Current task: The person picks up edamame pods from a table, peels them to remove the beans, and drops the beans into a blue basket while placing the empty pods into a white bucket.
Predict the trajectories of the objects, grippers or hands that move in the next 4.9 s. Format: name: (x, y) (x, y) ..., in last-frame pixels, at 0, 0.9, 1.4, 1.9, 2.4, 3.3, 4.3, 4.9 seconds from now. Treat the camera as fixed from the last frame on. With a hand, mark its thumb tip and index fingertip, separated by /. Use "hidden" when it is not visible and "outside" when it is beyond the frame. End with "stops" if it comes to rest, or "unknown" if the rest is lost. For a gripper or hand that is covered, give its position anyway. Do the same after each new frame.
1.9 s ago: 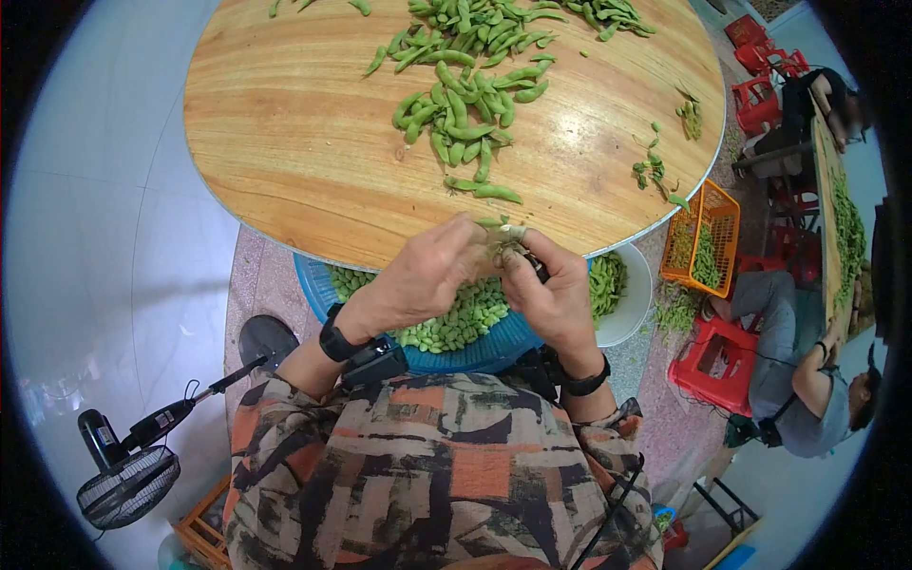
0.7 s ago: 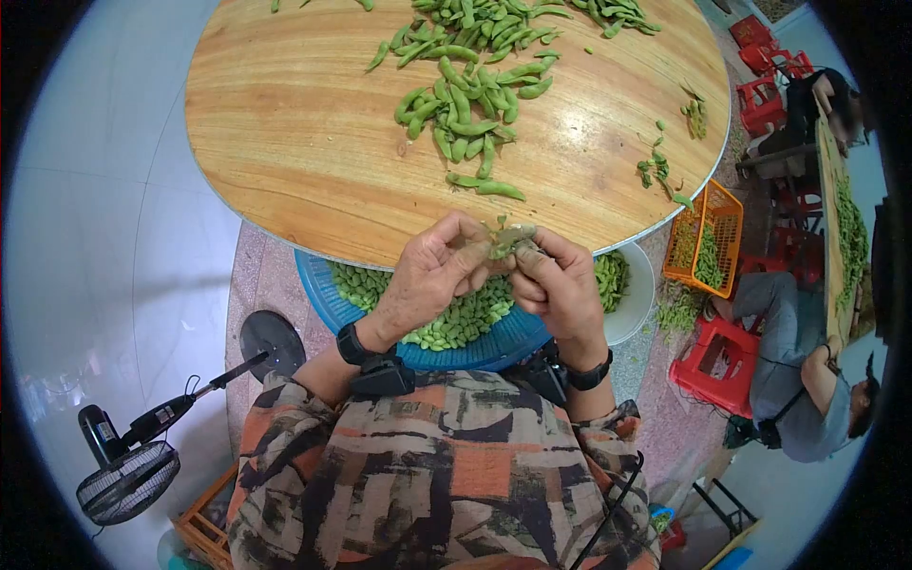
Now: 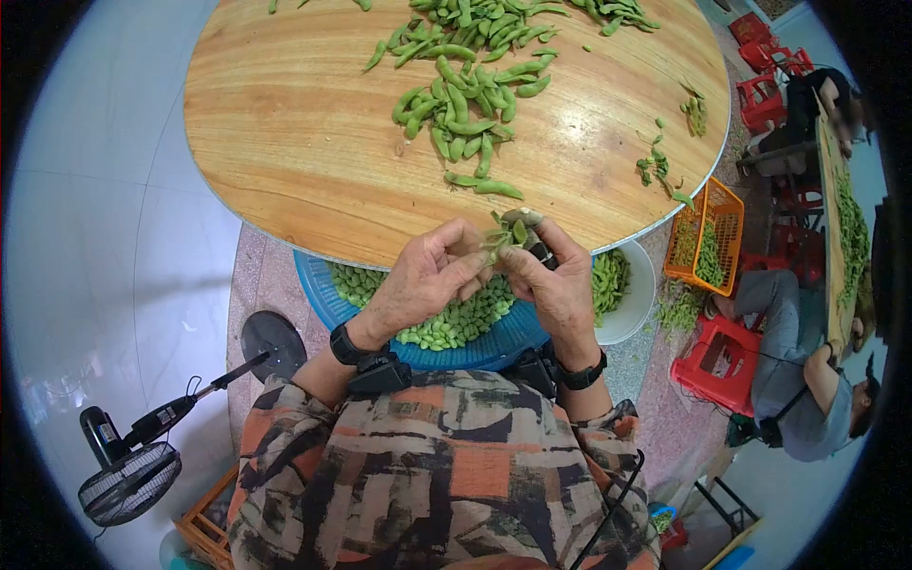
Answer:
green edamame pod: hidden hidden (515, 255) (519, 255) (500, 269) hidden hidden hidden
left hand: (486, 256)/(485, 256) (491, 316)/(495, 310) (507, 263)/(517, 251) (508, 281)/(501, 263) (497, 284)/(487, 278) (412, 311)/(405, 304) (491, 188)/(496, 176) (502, 183)/(505, 171)
right hand: (504, 250)/(505, 220) (521, 257)/(520, 214) (516, 290)/(529, 231) (546, 266)/(528, 243) (517, 285)/(507, 258) (491, 298)/(476, 270) (678, 278)/(683, 261) (575, 217)/(568, 198)

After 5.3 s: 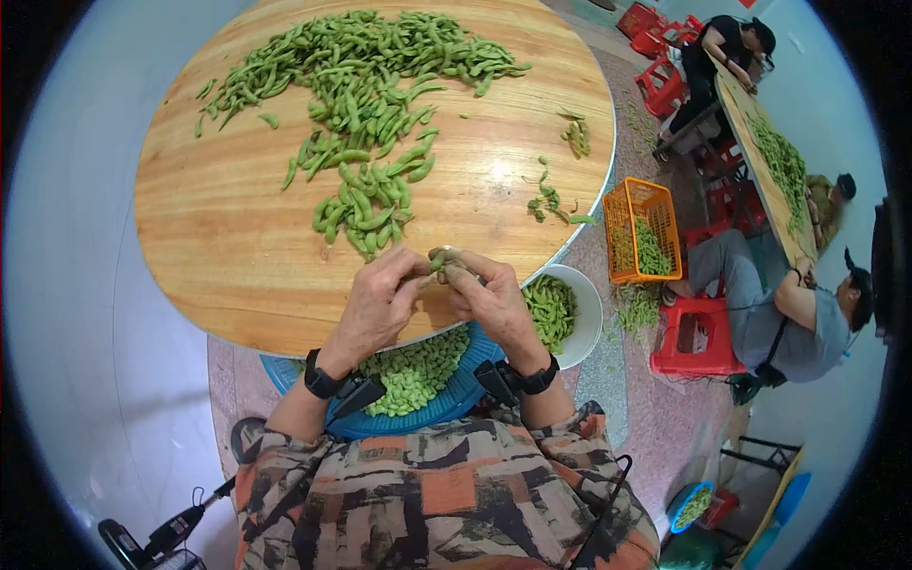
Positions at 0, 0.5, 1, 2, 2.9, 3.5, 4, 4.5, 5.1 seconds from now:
green edamame pod: (440, 262) (427, 268) (427, 287) hidden hidden hidden hidden hidden hidden
green edamame pod: hidden hidden hidden (398, 295) (404, 296) (403, 301) (565, 291) hidden hidden
green edamame pod: hidden hidden (384, 259) (384, 259) (384, 259) (384, 259) (384, 259) (371, 254) (412, 268)
left hand: (420, 280)/(421, 270) (406, 280)/(406, 272) (406, 292)/(411, 295) (393, 295)/(408, 290) (404, 306)/(427, 289) (397, 308)/(418, 300) (396, 322)/(406, 310) (367, 263)/(364, 253) (397, 283)/(401, 275)
right hand: (449, 270)/(434, 261) (435, 283)/(420, 267) (443, 283)/(422, 279) (415, 305)/(410, 293) (423, 292)/(423, 278) (417, 286)/(414, 283) (570, 298)/(566, 295) (518, 275)/(513, 262) (421, 286)/(407, 285)

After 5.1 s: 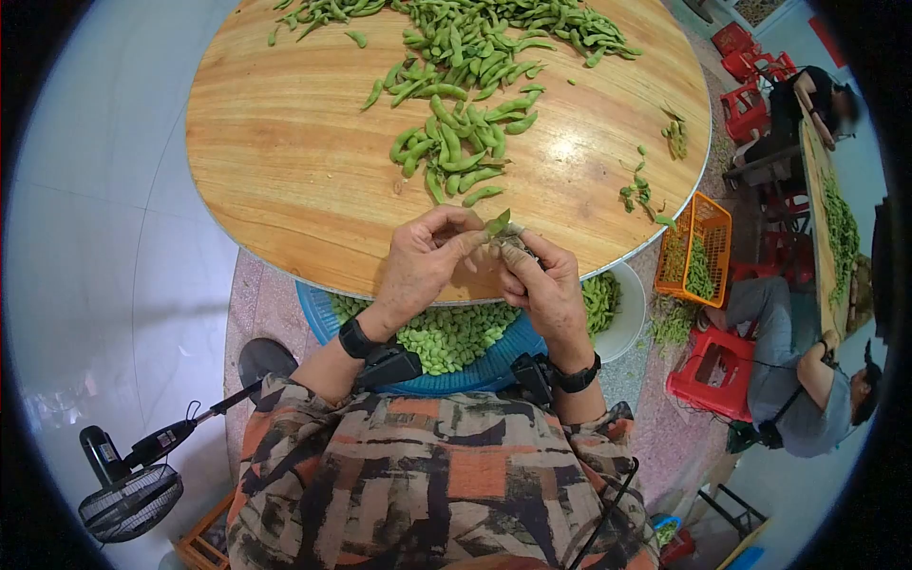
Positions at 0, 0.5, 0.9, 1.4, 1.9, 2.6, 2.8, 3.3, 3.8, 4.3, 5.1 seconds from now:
green edamame pod: (496, 225) (495, 243) (483, 250) (476, 256) (488, 251) (625, 258) (649, 280) hidden hidden hidden hidden
green edamame pod: (482, 194) (482, 194) (482, 194) (482, 194) (482, 194) (482, 194) (482, 194) (482, 194) (483, 194) (503, 221) (494, 253)
left hand: (480, 238)/(485, 230) (474, 246)/(472, 234) (474, 262)/(474, 239) (458, 249)/(473, 259) (471, 253)/(484, 248) (423, 205)/(496, 223) (424, 204)/(496, 222) (411, 206)/(481, 213) (469, 232)/(470, 210) (488, 229)/(489, 231) (479, 261)/(481, 263)
right hand: (506, 248)/(489, 242) (500, 256)/(486, 250) (493, 265)/(481, 261) (490, 270)/(478, 278) (499, 271)/(492, 264) (626, 267)/(618, 255) (646, 288)/(643, 276) (658, 288)/(663, 271) (662, 280)/(667, 264) (544, 247)/(536, 227) (506, 259)/(493, 249)

